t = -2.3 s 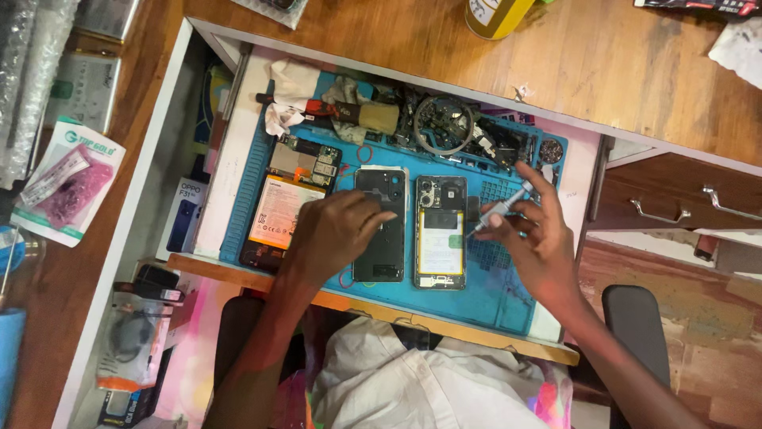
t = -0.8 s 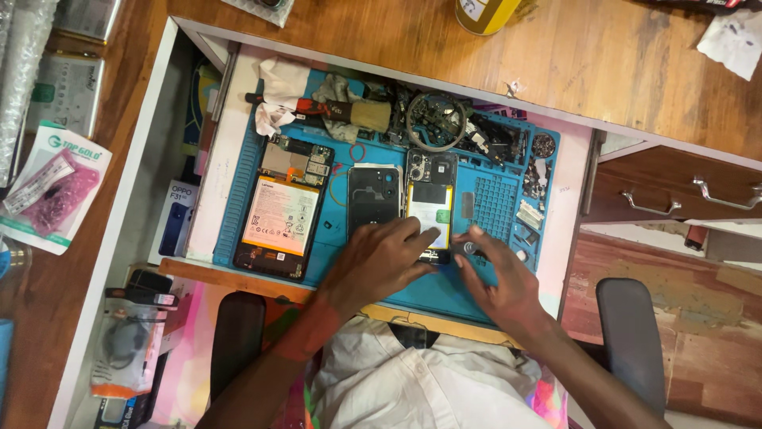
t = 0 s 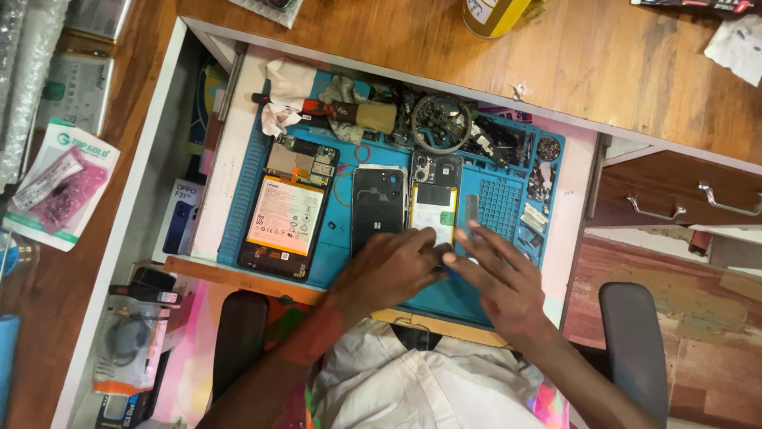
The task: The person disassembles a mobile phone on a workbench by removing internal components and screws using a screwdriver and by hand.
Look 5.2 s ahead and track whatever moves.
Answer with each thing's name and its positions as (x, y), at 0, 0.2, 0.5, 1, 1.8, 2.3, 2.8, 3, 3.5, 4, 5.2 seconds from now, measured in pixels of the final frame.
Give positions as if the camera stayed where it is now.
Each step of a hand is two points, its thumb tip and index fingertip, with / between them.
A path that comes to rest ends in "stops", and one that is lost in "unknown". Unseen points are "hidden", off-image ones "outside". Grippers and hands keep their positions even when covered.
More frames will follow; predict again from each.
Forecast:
small gray precision screwdriver: (457, 256) (460, 256) (461, 257) (464, 255) (488, 250) (470, 254) (464, 257) (468, 255) (463, 261) stops
left hand: (444, 280)/(438, 258) (442, 268)/(438, 255) (448, 273)/(446, 251) (447, 276)/(442, 249) (428, 254)/(421, 249) (385, 213)/(365, 214) (388, 218)/(367, 212) (387, 216)/(364, 220) (422, 259)/(417, 260) (432, 270)/(440, 262) (443, 271)/(433, 261)
right hand: (476, 269)/(454, 252) (462, 265)/(464, 242) (469, 261)/(468, 244) (478, 259)/(473, 238) (501, 257)/(512, 220) (488, 261)/(480, 227) (481, 265)/(466, 235) (479, 262)/(463, 243) (500, 253)/(471, 241) (488, 261)/(475, 248) (506, 268)/(474, 246)

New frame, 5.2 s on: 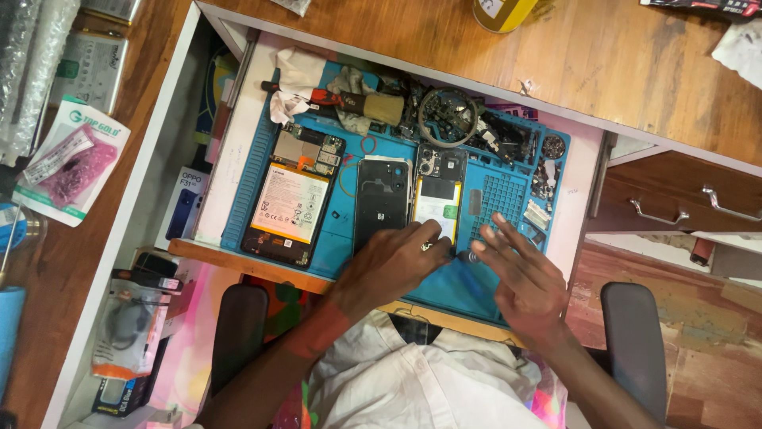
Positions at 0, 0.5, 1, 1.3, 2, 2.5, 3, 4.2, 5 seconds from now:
small gray precision screwdriver: (468, 256) (487, 247) (468, 243) (465, 242) (453, 250) (451, 255) (448, 252) (460, 224) (460, 226)
left hand: (446, 263)/(436, 253) (439, 262)/(445, 256) (394, 208)/(379, 207) (393, 209)/(375, 206) (398, 214)/(388, 210) (425, 257)/(426, 253) (431, 266)/(430, 250) (416, 246)/(417, 245) (427, 262)/(422, 252)
right hand: (509, 262)/(478, 238) (490, 257)/(513, 219) (472, 253)/(490, 212) (467, 254)/(484, 212) (465, 264)/(445, 250) (482, 254)/(459, 240) (472, 257)/(457, 248) (465, 237)/(473, 191) (464, 238)/(467, 187)

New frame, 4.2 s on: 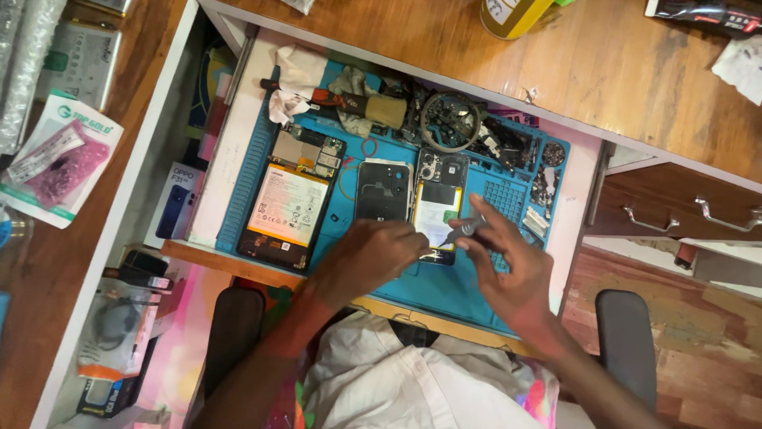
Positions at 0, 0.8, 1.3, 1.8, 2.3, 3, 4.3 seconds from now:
small gray precision screwdriver: (463, 231) (462, 232) (456, 239) (448, 248) (452, 249) (472, 232) (466, 235)
left hand: (416, 252)/(418, 250) (427, 268)/(422, 258) (427, 266)/(422, 257) (425, 263)/(426, 257) (425, 266)/(423, 255) stops
right hand: (467, 244)/(478, 198) (465, 244)/(471, 194) (470, 246)/(468, 207) (481, 258)/(443, 241) (474, 245)/(448, 240) (476, 242)/(484, 195) (476, 242)/(478, 200)

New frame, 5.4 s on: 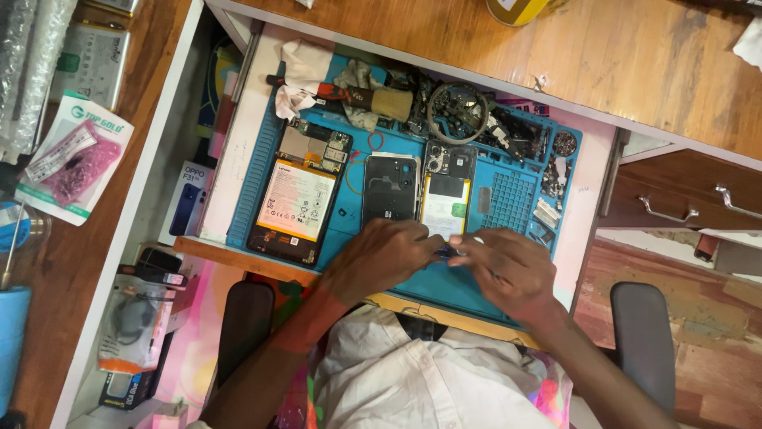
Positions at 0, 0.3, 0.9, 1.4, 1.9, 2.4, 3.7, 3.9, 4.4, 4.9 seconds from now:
small gray precision screwdriver: (457, 249) (455, 248) (472, 240) (466, 228) (455, 238) stops
left hand: (435, 258)/(435, 245) (433, 260)/(436, 247) (443, 269)/(429, 255) (397, 206)/(388, 202) (397, 215)/(386, 206) (399, 215)/(382, 212) (416, 249)/(410, 237) stops
right hand: (460, 250)/(457, 236) (461, 255)/(452, 237) (485, 243)/(488, 207) (471, 233)/(486, 193) (463, 238)/(464, 211) (472, 244)/(457, 218) (464, 242)/(455, 222) (486, 237)/(458, 219) (473, 237)/(459, 211) (483, 253)/(451, 226)

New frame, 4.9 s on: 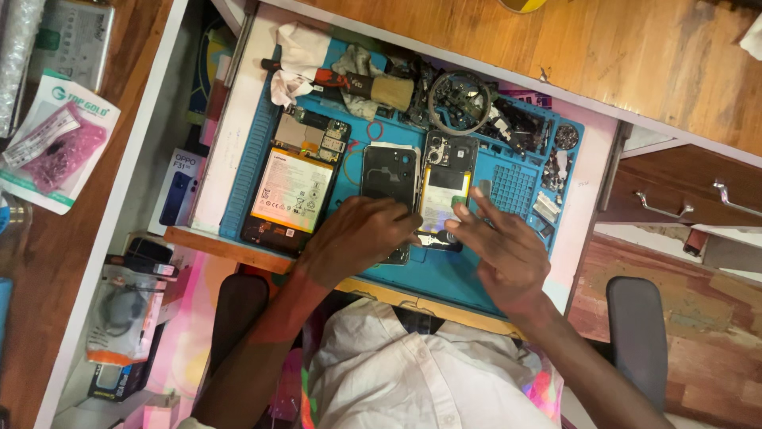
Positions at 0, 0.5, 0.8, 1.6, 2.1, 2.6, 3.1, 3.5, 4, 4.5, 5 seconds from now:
small gray precision screwdriver: (454, 234) (445, 242) (445, 240) (463, 221) (461, 220) (467, 217) (465, 217) (465, 216) (477, 214) (458, 229) (445, 239)
left hand: (417, 242)/(407, 230) (412, 238)/(425, 231) (415, 242)/(421, 239) (422, 242)/(423, 232) (423, 243)/(420, 236) (426, 246)/(423, 233) (426, 247)/(421, 237) (425, 246)/(422, 234) (427, 245)/(417, 243) (393, 209)/(378, 205) (393, 206)/(375, 201)
right hand: (484, 247)/(453, 219) (447, 249)/(448, 229) (452, 244)/(452, 226) (467, 231)/(478, 187) (465, 228)/(478, 184) (464, 231)/(484, 179) (465, 228)/(481, 180) (464, 227)/(482, 179) (472, 228)/(500, 175) (462, 238)/(470, 197) (456, 244)/(440, 227)

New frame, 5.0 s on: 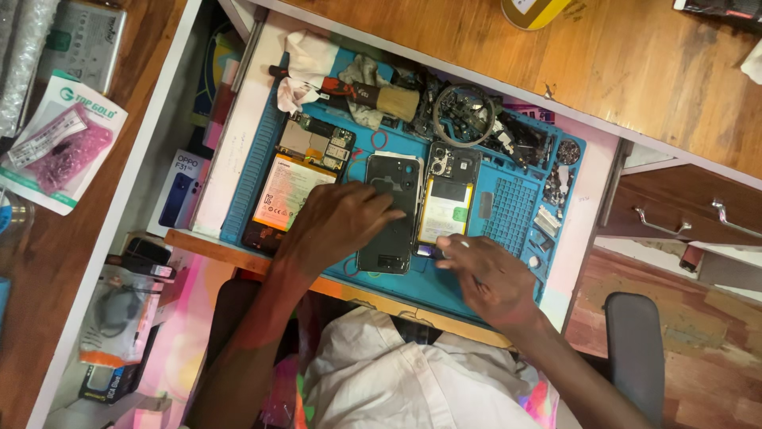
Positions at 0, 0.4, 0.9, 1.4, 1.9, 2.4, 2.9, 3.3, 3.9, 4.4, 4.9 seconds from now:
small gray precision screwdriver: (448, 248) (445, 252) (456, 252) (455, 250) (449, 248) (479, 230) (436, 240) (423, 244) (434, 247) (427, 246) (430, 252)
left hand: (397, 214)/(379, 208) (389, 190)/(380, 190) (388, 201)/(401, 186) (395, 241)/(398, 233) (425, 261)/(432, 238) (405, 224)/(411, 223) (400, 220)/(378, 214) (396, 218)/(387, 206) (403, 243)/(395, 227) (410, 255)/(411, 248) (409, 252)/(411, 247)
right hand: (458, 254)/(443, 237) (469, 254)/(437, 248) (476, 247)/(454, 238) (487, 251)/(456, 236) (452, 253)/(457, 225) (470, 240)/(503, 195) (446, 246)/(445, 215) (428, 248)/(419, 235) (442, 251)/(434, 234) (463, 252)/(431, 237) (436, 255)/(432, 239)

